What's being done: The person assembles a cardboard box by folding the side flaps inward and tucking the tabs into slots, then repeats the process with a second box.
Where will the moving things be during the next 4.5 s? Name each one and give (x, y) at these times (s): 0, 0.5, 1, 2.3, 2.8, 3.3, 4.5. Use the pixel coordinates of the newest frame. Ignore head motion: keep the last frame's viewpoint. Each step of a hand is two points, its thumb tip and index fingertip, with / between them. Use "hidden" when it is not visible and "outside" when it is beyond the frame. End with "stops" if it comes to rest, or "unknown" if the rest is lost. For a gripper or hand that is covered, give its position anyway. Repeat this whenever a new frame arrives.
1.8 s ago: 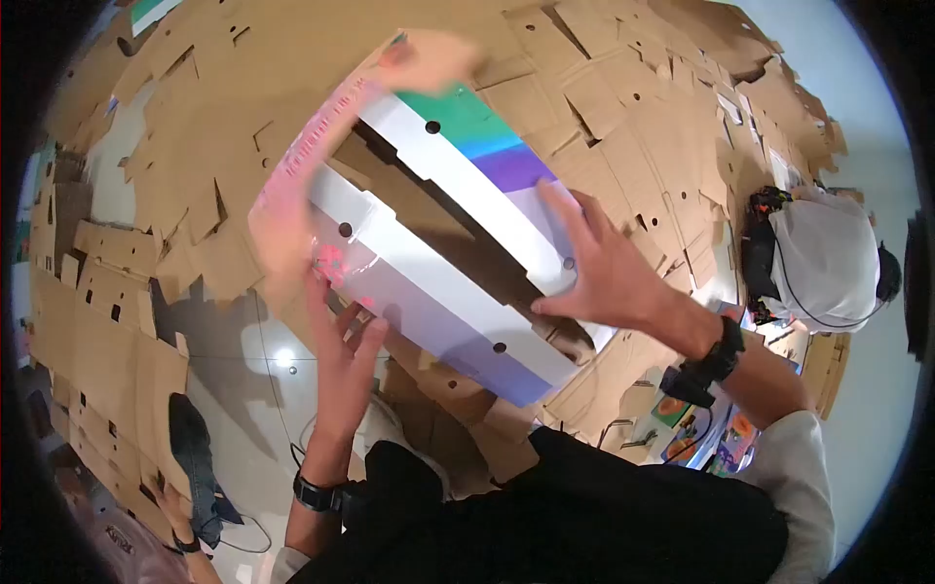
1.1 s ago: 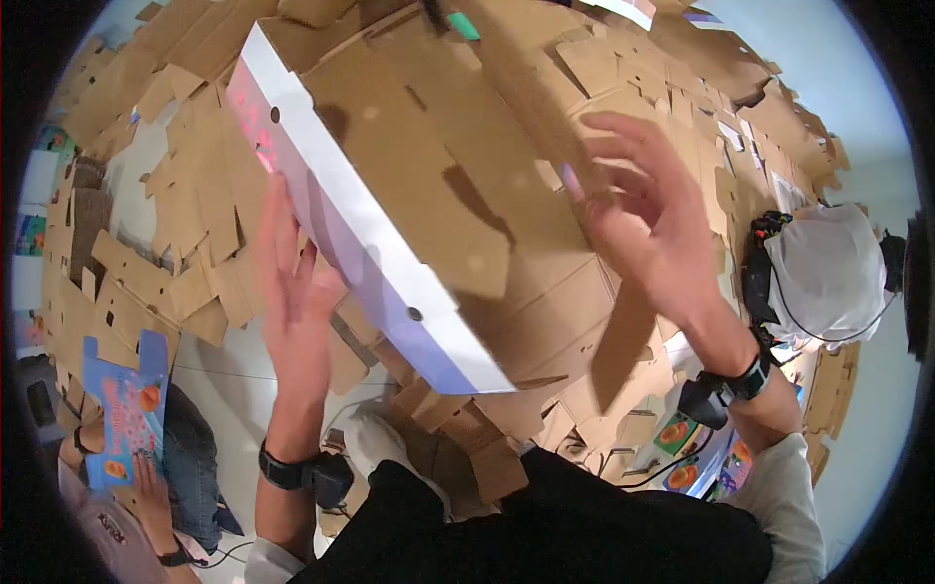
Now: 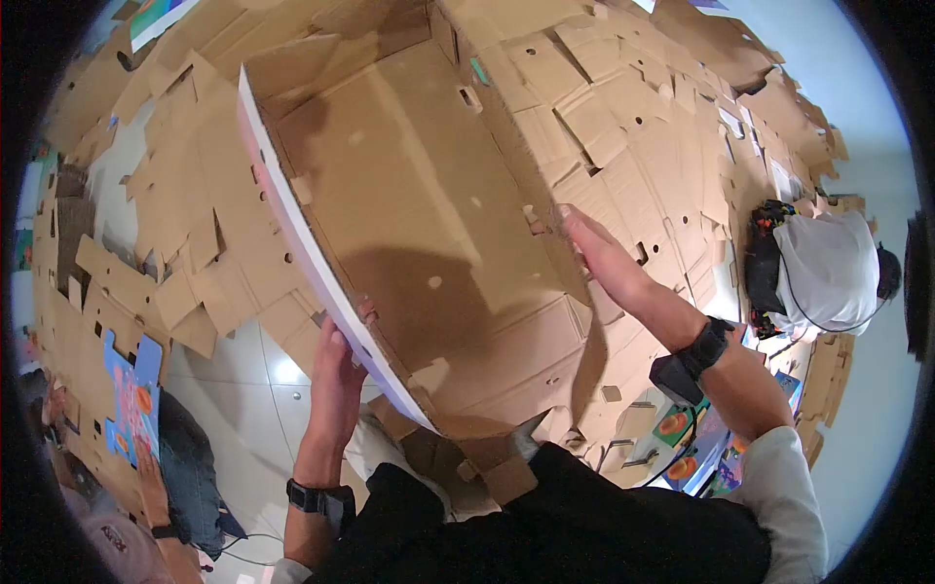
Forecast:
colorful printed cardboard box: (416, 226) (423, 233) (438, 239) (409, 232) (449, 161) (455, 168) (454, 186)
left hand: (335, 326)/(355, 301) (338, 331)/(344, 297) (328, 320)/(344, 311) (347, 330)/(349, 270) (220, 286)/(194, 212) (336, 327)/(337, 288) (341, 371)/(344, 324)
right hand: (558, 211)/(536, 220) (544, 223)/(522, 231) (570, 220)/(535, 232) (539, 291)/(514, 260) (670, 204)/(653, 200) (631, 294)/(640, 284) (592, 362)/(583, 343)

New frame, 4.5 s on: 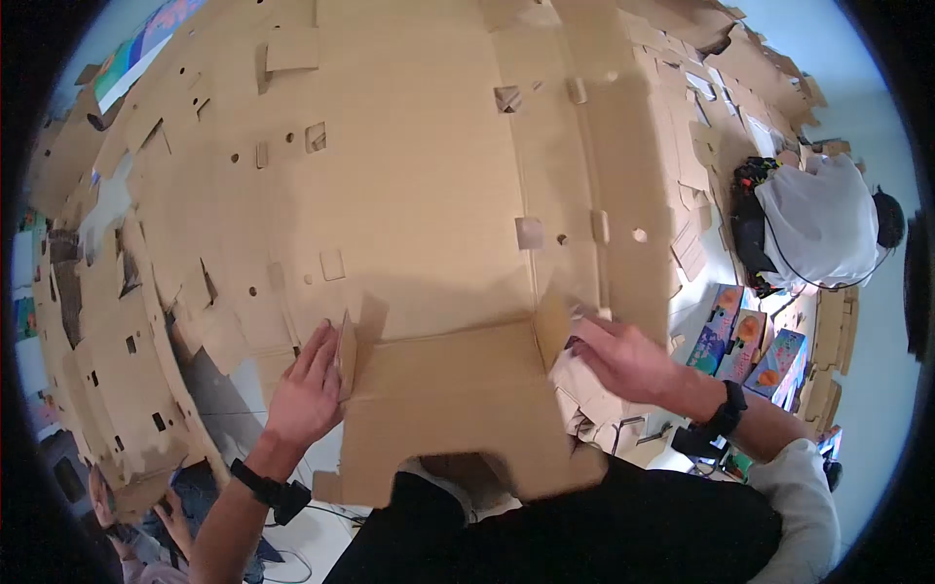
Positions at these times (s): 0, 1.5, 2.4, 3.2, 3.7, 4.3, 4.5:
colorful printed cardboard box: (416, 197) (376, 225) (382, 232) (423, 211) (423, 215) (425, 226) (423, 228)
left hand: (338, 393)/(333, 347) (259, 371)/(239, 349) (268, 344)/(264, 353) (441, 337)/(483, 305) (446, 340)/(487, 304) (321, 305)/(337, 288) (349, 337)/(340, 298)
right hand: (580, 352)/(568, 334) (486, 333)/(479, 315) (487, 335)/(477, 318) (519, 345)/(485, 332) (571, 364)/(545, 341) (539, 320)/(531, 274) (534, 308)/(543, 269)

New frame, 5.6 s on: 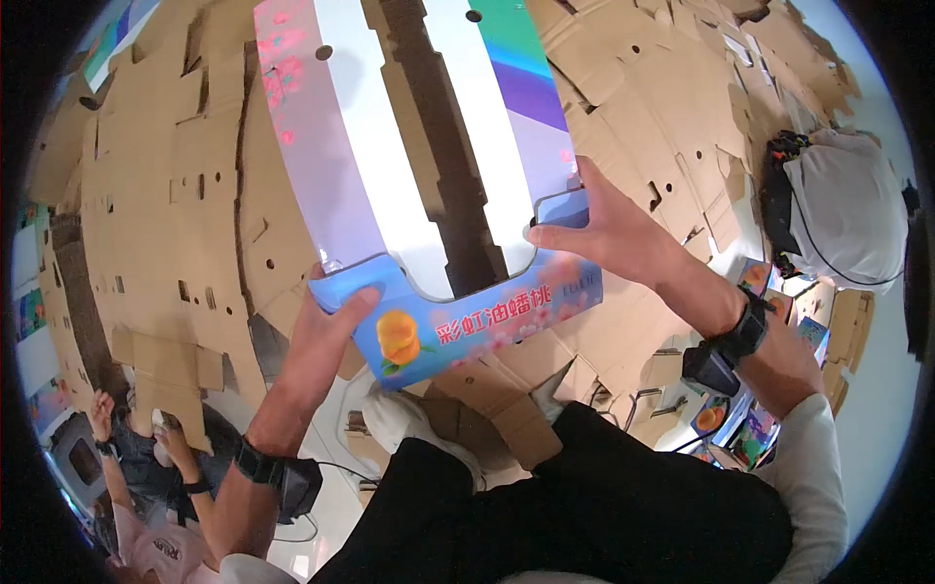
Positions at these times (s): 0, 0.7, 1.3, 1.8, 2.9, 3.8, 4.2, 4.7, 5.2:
colorful printed cardboard box: (431, 168) (440, 178) (393, 217) (398, 212) (397, 216) (397, 229) (396, 236) (395, 240) (389, 249)
left hand: (370, 287)/(358, 261) (429, 337)/(375, 300) (384, 361)/(355, 332) (372, 357)/(342, 321) (341, 303)/(353, 240) (389, 298)/(431, 234) (409, 305)/(440, 242) (442, 411)/(439, 363) (418, 434)/(401, 402)
right hand: (531, 233)/(554, 170) (546, 238)/(567, 186) (527, 272)/(548, 193) unknown

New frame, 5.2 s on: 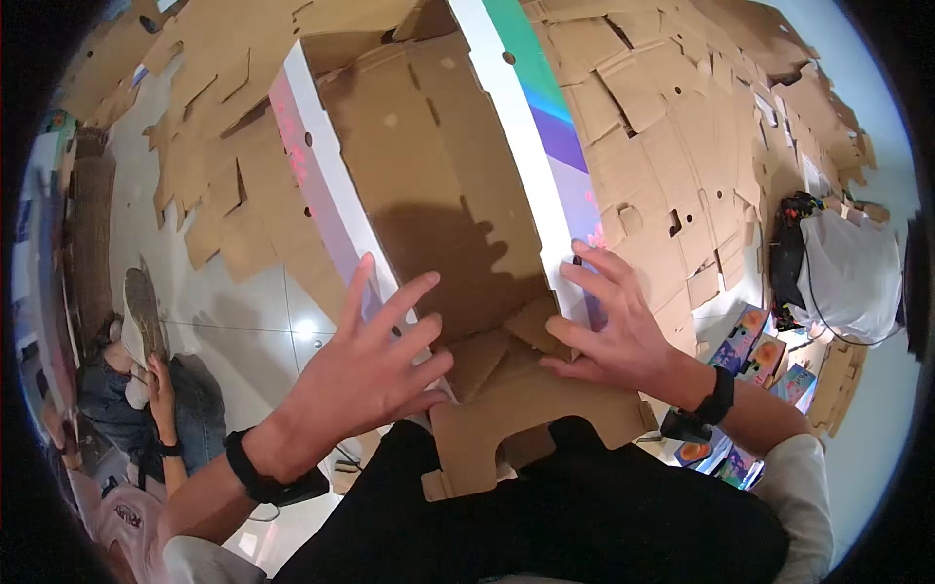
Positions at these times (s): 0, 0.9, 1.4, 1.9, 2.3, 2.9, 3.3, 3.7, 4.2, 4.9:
left hand: (434, 400)/(427, 362) (453, 389)/(489, 362) (461, 399)/(481, 385) (463, 402)/(480, 387) (462, 397)/(479, 387) (471, 378)/(483, 359) (479, 385)/(490, 362) (476, 382)/(465, 371) (481, 375)/(468, 366) (493, 364)/(497, 351)
right hand: (555, 358)/(559, 328) (540, 361)/(535, 327) stops

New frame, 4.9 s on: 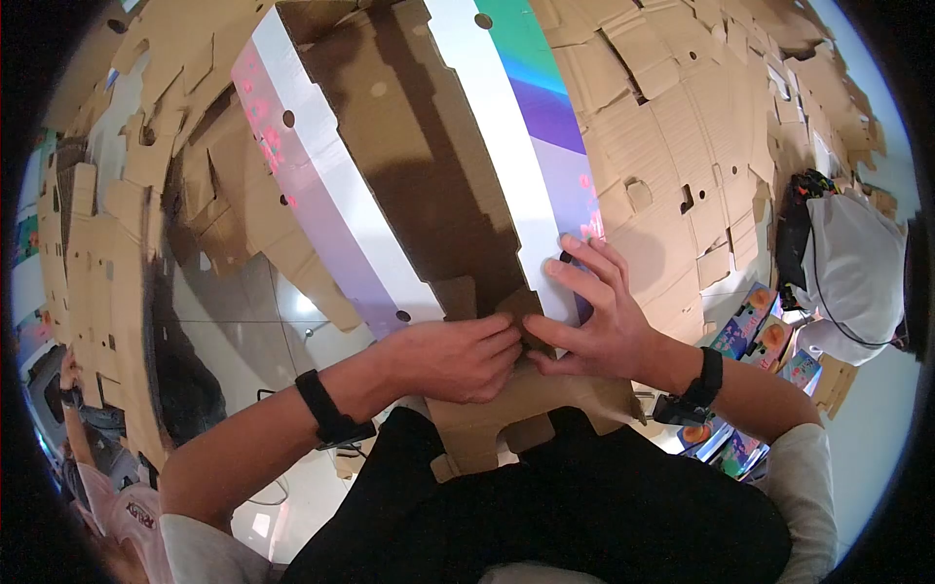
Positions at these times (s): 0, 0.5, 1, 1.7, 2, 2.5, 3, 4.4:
colorful printed cardboard box: (430, 182) (432, 184) (428, 187) (426, 187) (421, 191) (393, 188) (400, 193) (390, 204)
left hand: (489, 358)/(493, 344) (505, 358)/(525, 341) (500, 348)/(530, 334) (496, 351)/(519, 339) (483, 360)/(507, 346) (456, 377)/(487, 368) (455, 370)/(507, 351) (413, 402)/(370, 356)
right hand: (542, 352)/(532, 328) (560, 332)/(548, 286) (554, 322)/(532, 277) (498, 169)/(484, 71) (520, 298)/(513, 220) (488, 309)/(456, 237) (406, 135)/(391, 45) (539, 376)/(531, 312)

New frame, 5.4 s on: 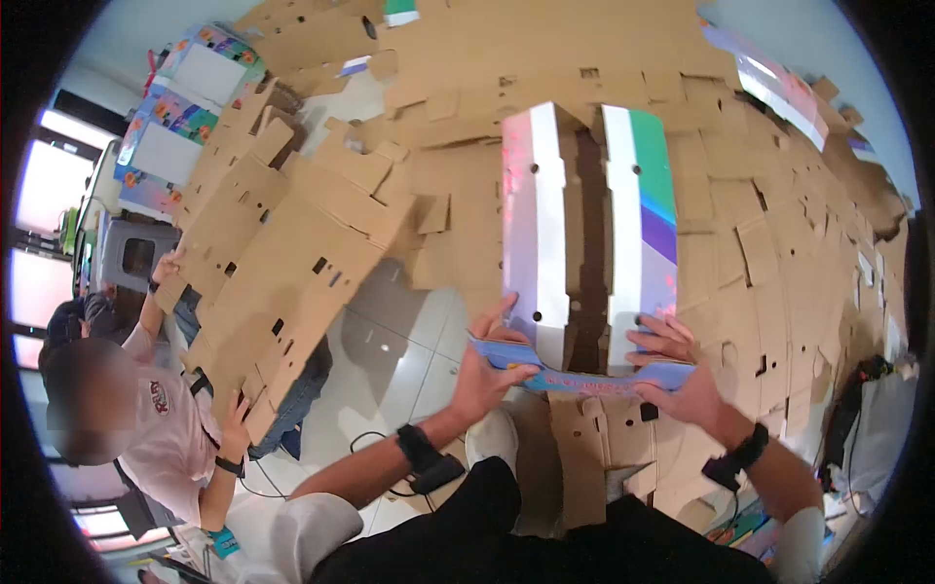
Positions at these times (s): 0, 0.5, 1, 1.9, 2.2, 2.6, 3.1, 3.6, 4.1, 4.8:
colorful printed cardboard box: (587, 255) (588, 253) (587, 251) (590, 243) (613, 268) stops
left hand: (539, 367)/(520, 309) (527, 335)/(509, 311) (518, 312)/(510, 278) (522, 303)/(506, 271) (545, 351)/(531, 300) (581, 354)/(606, 315) (630, 365)/(625, 330) (632, 364)/(626, 328) (630, 365)/(628, 328) (644, 357)/(634, 336)
right hand: (639, 386)/(632, 363) (665, 346)/(666, 325) (677, 335)/(676, 303) (661, 329)/(675, 317) (684, 381)/(692, 338) (699, 349)/(703, 354) (701, 333)/(691, 354) (703, 321)/(700, 337) (683, 356)/(686, 347) (692, 338)/(698, 344)

